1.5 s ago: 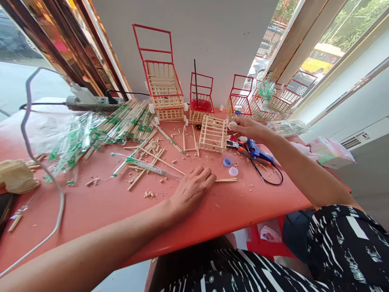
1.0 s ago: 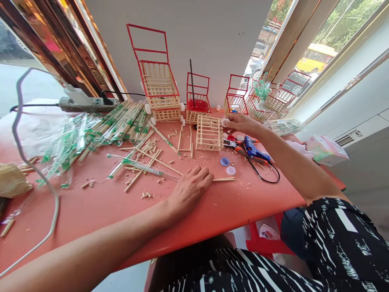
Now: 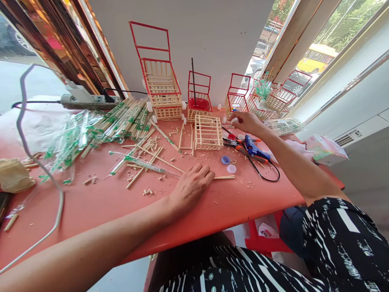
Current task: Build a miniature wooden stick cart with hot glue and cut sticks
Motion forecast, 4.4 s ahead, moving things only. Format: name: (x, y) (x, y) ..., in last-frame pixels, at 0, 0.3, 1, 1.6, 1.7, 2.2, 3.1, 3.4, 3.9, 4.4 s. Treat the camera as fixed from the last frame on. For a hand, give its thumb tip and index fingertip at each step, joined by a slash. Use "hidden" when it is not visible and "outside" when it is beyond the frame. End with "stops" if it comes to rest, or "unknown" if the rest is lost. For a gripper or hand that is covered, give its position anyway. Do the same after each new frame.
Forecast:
blue bottle cap: (226, 160) (226, 160) (226, 160) (226, 160) (226, 160) (225, 159) (235, 112) stops
white bottle cap: hidden hidden (229, 152) (215, 165) stops
white bottle cap: (235, 122) (235, 128) (238, 145) (226, 158) (230, 161) (226, 174) stops
right hand: (232, 124)/(229, 122) (228, 130)/(226, 131) (232, 146)/(231, 148) (227, 163)/(214, 155) (229, 166)/(215, 157) (227, 162)/(221, 156) (241, 109)/(241, 107) (236, 136)/(238, 133) (238, 132)/(238, 129) (227, 149)/(225, 149)

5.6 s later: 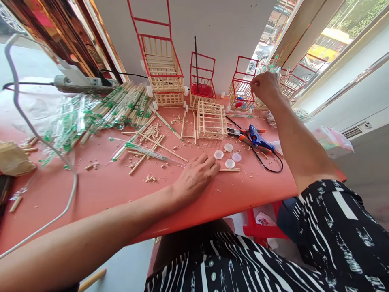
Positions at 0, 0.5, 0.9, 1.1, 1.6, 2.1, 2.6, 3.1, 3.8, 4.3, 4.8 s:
red bottle cap: hidden (244, 127) (244, 127) (244, 127) (244, 127) (244, 127) (242, 124) (247, 122) (234, 144) (225, 155) (226, 159)
left hand: (211, 171)/(212, 176) (210, 172)/(211, 175) (210, 172)/(211, 175) (210, 171)/(211, 175) (208, 172)/(210, 174) (213, 170)/(211, 174) (214, 170)/(213, 174) (214, 170)/(211, 174) (215, 172)/(211, 174) (226, 151)/(225, 161) (227, 158)/(223, 165)
right hand: (253, 84)/(250, 87) (243, 149)/(237, 147) (237, 159)/(234, 159) (239, 157)/(233, 153) (245, 157)/(240, 155) (262, 123)/(259, 121) (243, 125)/(242, 123) (240, 127)/(239, 124) (233, 146)/(231, 141) (231, 159)/(221, 159) (226, 168)/(223, 151)

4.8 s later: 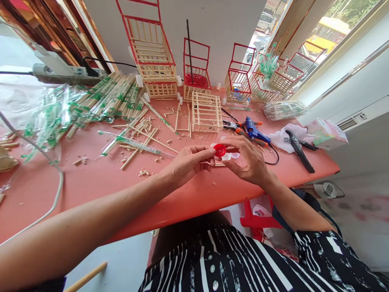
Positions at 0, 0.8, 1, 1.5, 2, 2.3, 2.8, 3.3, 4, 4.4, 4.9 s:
red bottle cap: (219, 150) (218, 160) (218, 160) (217, 161) (238, 127) (250, 69) (239, 88) stops
left hand: (221, 150)/(218, 157) (230, 160)/(219, 166) (232, 160)/(222, 165) (228, 157)/(219, 166) (225, 152)/(222, 153) (218, 167)/(221, 170) (233, 175)/(231, 175) (229, 177)/(216, 187) (229, 179)/(223, 187) (226, 177)/(217, 187) (232, 176)/(222, 185)
right hand: (221, 160)/(218, 143) (219, 167)/(214, 153) (220, 167)/(214, 153) (220, 169)/(211, 152) (233, 134)/(233, 125) (254, 68)/(261, 61) (260, 131)/(256, 133) (225, 179)/(237, 193) (231, 182)/(235, 196) (227, 181)/(235, 195) (245, 178)/(232, 192)

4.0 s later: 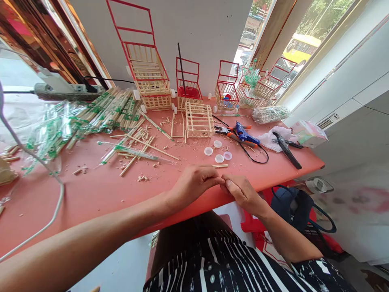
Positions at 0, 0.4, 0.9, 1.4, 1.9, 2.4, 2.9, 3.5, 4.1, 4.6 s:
blue hot glue gun: (242, 134) (242, 134) (242, 134) (242, 134) (243, 134) (246, 131) (267, 116) (267, 135) (236, 148) (224, 148)
white bottle cap: (208, 151) (208, 151) (208, 151) (208, 151) (208, 151) (210, 151) (209, 152) (207, 149) (198, 159) (195, 156)
left hand: (223, 177)/(218, 185) (220, 176)/(212, 186) (225, 174)/(217, 183) (204, 148)/(195, 157) (201, 150)/(190, 159) (215, 156)/(209, 161) (210, 152)/(205, 158) (205, 156)/(206, 145) (198, 163)/(199, 159) (196, 160)/(193, 153)
right hand: (224, 180)/(230, 193) (220, 178)/(229, 192) (237, 175)/(226, 189) (250, 139)/(248, 130) (247, 139)/(242, 131) (246, 141)/(246, 127) (251, 126)/(253, 121) (260, 144)/(252, 143) (232, 156)/(233, 161) (227, 158)/(232, 164)

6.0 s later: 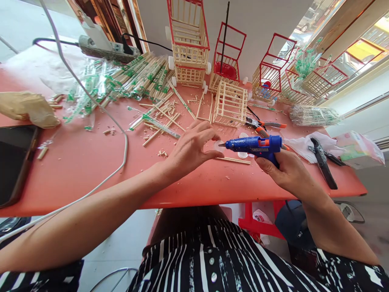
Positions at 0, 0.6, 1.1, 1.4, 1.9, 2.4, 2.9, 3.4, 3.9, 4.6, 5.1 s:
right hand: (252, 156)/(273, 167) (253, 157)/(276, 169) (254, 156)/(273, 168) (255, 157)/(275, 168) (253, 158)/(274, 169) (258, 158)/(276, 169) (257, 160)/(274, 170) (257, 159)/(275, 169) (256, 162)/(274, 171) (259, 160)/(278, 170) (255, 162)/(276, 172)

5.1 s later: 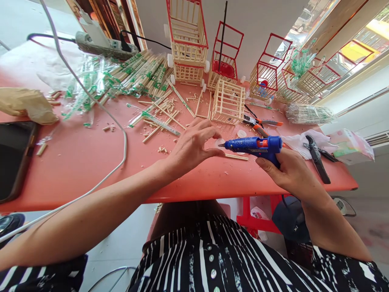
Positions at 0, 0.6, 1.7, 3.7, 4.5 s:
blue hot glue gun: (256, 146) (259, 145) hidden (265, 146) (263, 145)

